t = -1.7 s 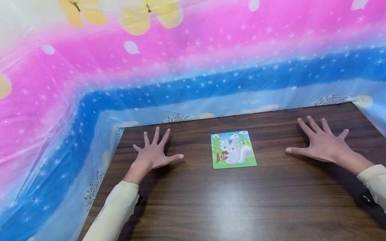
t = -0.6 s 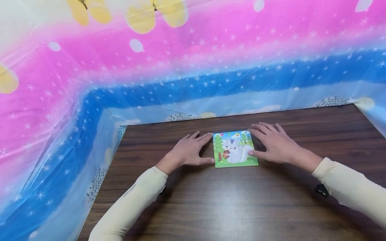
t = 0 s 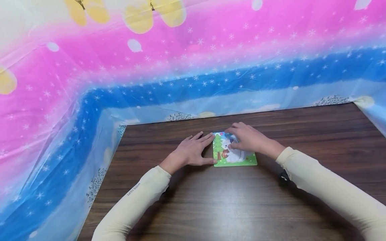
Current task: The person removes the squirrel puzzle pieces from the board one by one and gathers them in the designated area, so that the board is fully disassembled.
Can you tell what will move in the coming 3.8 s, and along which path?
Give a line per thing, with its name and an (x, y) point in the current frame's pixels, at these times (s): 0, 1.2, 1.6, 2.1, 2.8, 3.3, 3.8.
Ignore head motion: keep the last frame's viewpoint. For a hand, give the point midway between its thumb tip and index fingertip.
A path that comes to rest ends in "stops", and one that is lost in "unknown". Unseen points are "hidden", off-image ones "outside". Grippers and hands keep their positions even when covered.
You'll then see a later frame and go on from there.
corner puzzle piece with treetop and pink balloon: (220, 139) (220, 139) (221, 139) (221, 138) (229, 136) (257, 134) (264, 137)
right hand: (221, 139) (216, 140) (216, 140) (216, 138) (225, 134) (250, 133) (258, 136)

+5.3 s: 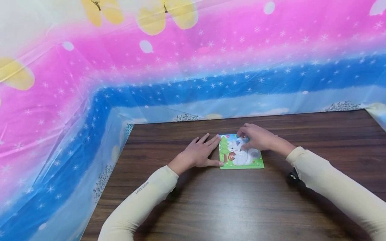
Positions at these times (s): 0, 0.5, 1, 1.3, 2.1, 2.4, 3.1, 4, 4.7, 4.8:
edge puzzle piece with blue sky and squirrel ear: (238, 140) (238, 140) (239, 140) (239, 140) (238, 140) (236, 140) (258, 133) (289, 140) stops
right hand: (233, 142) (233, 141) (233, 140) (233, 141) (234, 141) (234, 141) (256, 132) (286, 137) (274, 134) (267, 134)

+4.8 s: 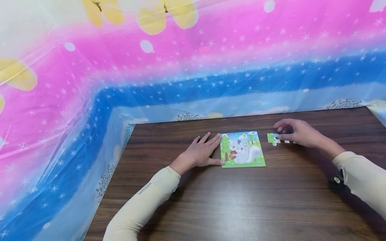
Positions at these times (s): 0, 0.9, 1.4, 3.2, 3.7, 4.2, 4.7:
corner puzzle piece with green trees and orange balloon: hidden (253, 138) (253, 138) (310, 137) stops
right hand: (268, 132) (243, 138) (243, 137) (299, 136) (298, 137) (284, 131) (249, 139)

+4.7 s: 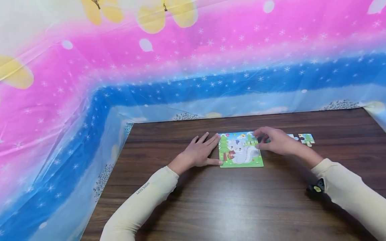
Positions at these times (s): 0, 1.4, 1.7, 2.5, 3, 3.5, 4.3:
edge puzzle piece with tree trunk and squirrel paw: (227, 151) (227, 150) (227, 151) (235, 150) (267, 151) (274, 154) hidden
right hand: (247, 139) (222, 148) (223, 148) (230, 149) (260, 149) (267, 152) (247, 147)

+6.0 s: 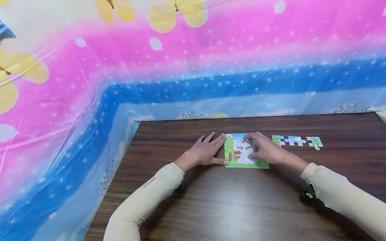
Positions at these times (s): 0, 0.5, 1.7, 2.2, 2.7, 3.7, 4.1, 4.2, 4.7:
white center puzzle piece with squirrel face: (246, 150) (246, 149) (245, 148) (245, 147) (268, 146) (300, 155) stops
right hand: (239, 146) (239, 146) (240, 145) (240, 144) (262, 143) (291, 152) (281, 148) (275, 147) (249, 148)

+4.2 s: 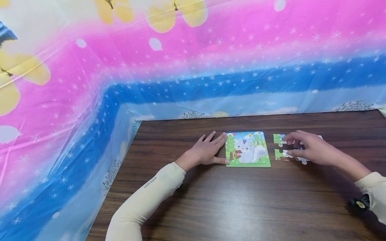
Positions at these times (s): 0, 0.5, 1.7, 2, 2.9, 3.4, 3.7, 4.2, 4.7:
edge puzzle piece with squirrel tail and grass: (261, 149) (260, 148) (259, 149) (258, 147) (314, 150) (323, 157) stops
right hand: (276, 146) (250, 147) (249, 146) (249, 146) (304, 146) (313, 153) (313, 155) (312, 154) (276, 150)

